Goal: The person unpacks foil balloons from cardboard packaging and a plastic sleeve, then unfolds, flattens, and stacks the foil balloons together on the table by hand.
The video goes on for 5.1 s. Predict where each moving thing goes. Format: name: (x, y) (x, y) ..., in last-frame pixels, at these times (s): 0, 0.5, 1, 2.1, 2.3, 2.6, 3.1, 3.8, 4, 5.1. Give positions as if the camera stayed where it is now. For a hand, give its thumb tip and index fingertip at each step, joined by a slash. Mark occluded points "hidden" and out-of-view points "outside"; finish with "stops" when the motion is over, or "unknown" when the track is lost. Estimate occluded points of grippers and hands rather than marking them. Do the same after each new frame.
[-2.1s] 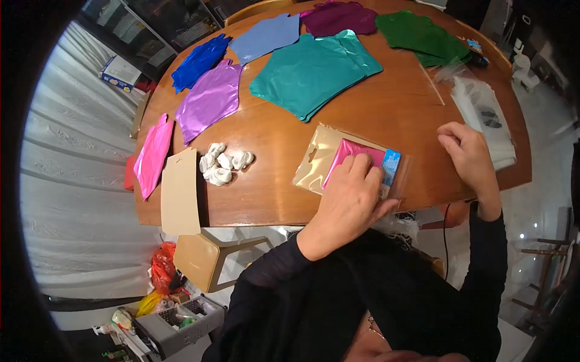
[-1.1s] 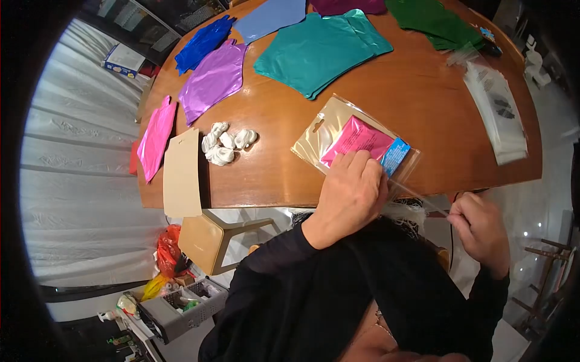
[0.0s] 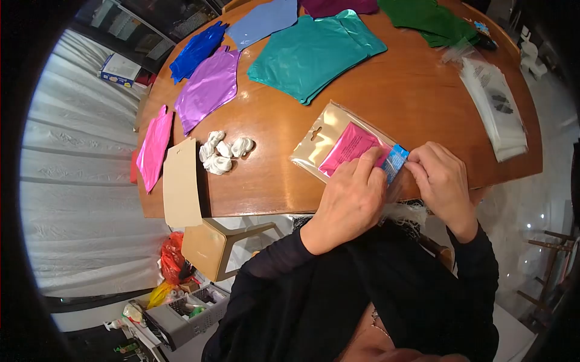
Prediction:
clear balloon packet with cardboard backing and blue label: (349, 152) (350, 153) (354, 184) (342, 177) (344, 179) (357, 177) (371, 187) (377, 225) (377, 229) (563, 127)
left hand: (379, 182)/(380, 175) (381, 186)/(381, 178) (356, 146)/(356, 115) (350, 138)/(359, 126) (353, 141)/(357, 138) (353, 144)/(362, 132) (337, 147)/(342, 127) (353, 178)/(366, 161) (353, 176)/(360, 172) (310, 159)/(310, 148)
right hand: (413, 165)/(417, 162) (421, 152)/(428, 154) (410, 156)/(411, 155) (355, 105)/(351, 101) (364, 103)/(358, 99) (378, 89)/(380, 88) (506, 101)/(481, 90) (441, 212)/(405, 193) (440, 217)/(414, 211) (575, 165)/(571, 161)

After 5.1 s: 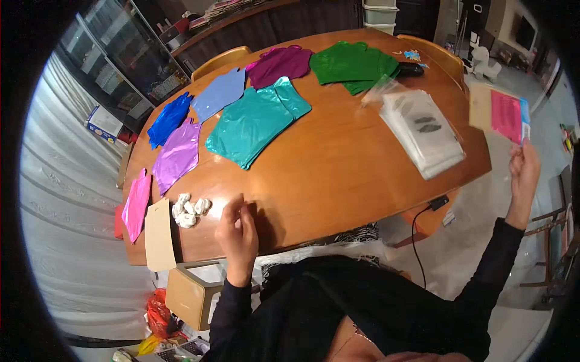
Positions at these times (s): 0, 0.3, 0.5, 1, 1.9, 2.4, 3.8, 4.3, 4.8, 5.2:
clear balloon packet with cardboard backing and blue label: (500, 113) (488, 70) hidden hidden hidden hidden hidden hidden hidden hidden
beige plastic stool: (188, 298) (188, 298) (188, 298) (188, 298) (180, 298) (179, 297) (179, 288) stops
left hand: (245, 210)/(244, 202) (249, 209)/(249, 201) (245, 211)/(246, 204) (297, 211)/(298, 192) (206, 288)/(204, 286) (195, 287)/(196, 286) (133, 244)/(130, 239) (138, 228)/(137, 224) stops
right hand: (525, 142)/(519, 142) (510, 79)/(505, 85) (475, 54)/(462, 58) (257, 157)/(258, 197) (208, 347)/(194, 355) (149, 230)/(152, 228) (172, 185)/(174, 186) (141, 211)/(144, 208) (134, 218)/(135, 215) (141, 214)/(141, 212)

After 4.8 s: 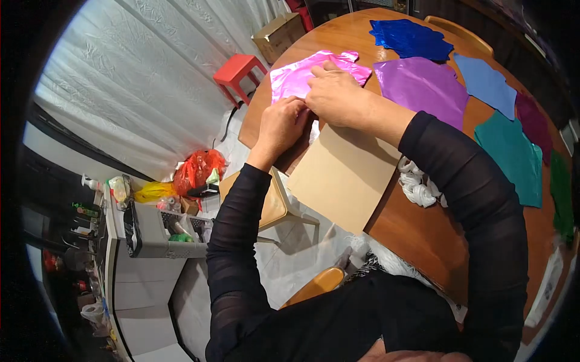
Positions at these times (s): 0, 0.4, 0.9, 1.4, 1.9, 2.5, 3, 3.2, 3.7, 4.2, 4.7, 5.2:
left hand: (306, 113)/(305, 111) (306, 114)/(306, 112) (285, 110)/(286, 110) (310, 120)/(312, 118) (304, 123)/(312, 118) (310, 118)/(315, 110) (313, 118)/(308, 117) (315, 121)/(309, 121) (316, 113)/(310, 115) (321, 105)/(314, 108) (323, 108)/(314, 109) (328, 106)/(313, 100)
right hand: (318, 100)/(320, 98) (328, 103)/(329, 102) (321, 103)/(330, 103) (323, 102)/(323, 103) (325, 106)/(328, 105) (322, 108)/(331, 102) (322, 93)/(329, 97) (325, 92)/(329, 97) (326, 88)/(330, 93) (325, 89)/(330, 94) (326, 86)/(332, 92) (327, 59)/(324, 62)

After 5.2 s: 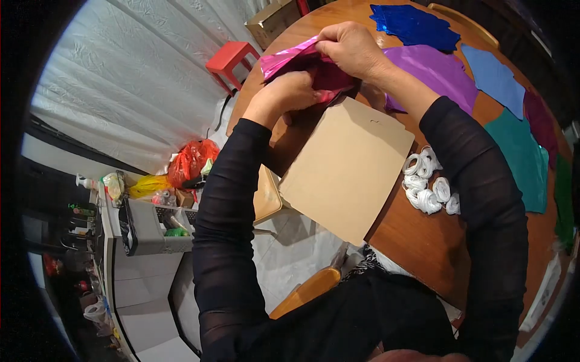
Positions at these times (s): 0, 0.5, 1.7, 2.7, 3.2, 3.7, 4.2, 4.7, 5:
pink foil balloon: (301, 56) (364, 16) (501, 255) (502, 264) (502, 269) (498, 266) stops
teal foil balloon: (523, 156) (523, 156) (523, 156) (523, 156) (523, 156) (523, 156) (545, 193) (538, 182) (539, 184)
left hand: (324, 97)/(307, 90) (328, 92)/(307, 83) (484, 235)/(515, 210) unknown
right hand: (323, 45)/(319, 48) outside (506, 320)/(507, 317) outside unknown

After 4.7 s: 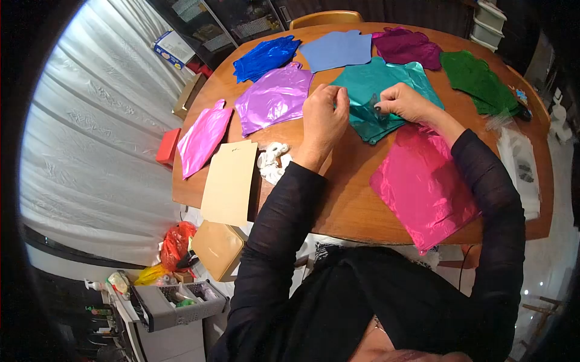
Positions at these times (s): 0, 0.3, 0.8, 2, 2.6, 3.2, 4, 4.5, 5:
teal foil balloon: (381, 92) (383, 92) (379, 90) (471, 51) (432, 163) (426, 177) (419, 189) stops
left hand: (343, 93)/(342, 96) (351, 97)/(354, 94) (364, 124)/(366, 125) (397, 130)/(381, 92) (397, 133)/(378, 102) (391, 132)/(372, 108) (241, 98)/(239, 95) (221, 119)/(222, 120) (228, 111)/(228, 113)
right hand: (379, 110)/(395, 112) (378, 105)/(395, 108) (377, 104)/(391, 107) (489, 42)/(485, 37) (447, 213)/(445, 211) (430, 235)/(428, 228) (308, 125)/(305, 121) (279, 118)/(280, 115) (273, 106)/(279, 105)

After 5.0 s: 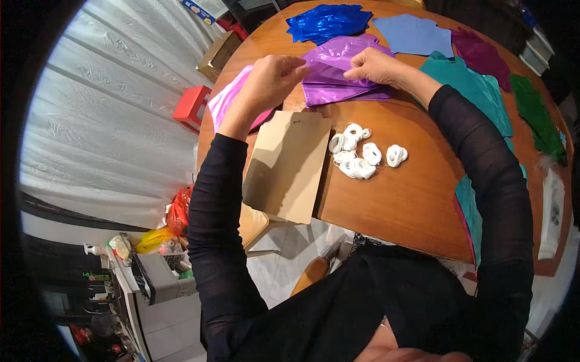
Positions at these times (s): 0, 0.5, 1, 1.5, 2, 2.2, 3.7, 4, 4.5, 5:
light purple foil balloon: (343, 62) (341, 60) (376, 13) (526, 141) (500, 206) (499, 210) (529, 211) stops
left hand: (304, 72)/(299, 74) (333, 99)/(337, 92) (360, 95)/(344, 78) (356, 93)/(344, 74) (431, 118)/(426, 85) (451, 130)/(449, 98) (521, 114)/(514, 105) (521, 105)/(517, 98) (527, 117)/(520, 108) (534, 126)/(524, 116)
right hand: (352, 78)/(362, 79) (351, 77)/(357, 82) (406, 12)/(398, 9) (554, 194)/(554, 191) (520, 237)/(521, 239) (516, 239)/(517, 240) (534, 119)/(539, 124) (533, 118)/(542, 124) (536, 114)/(541, 122) unknown

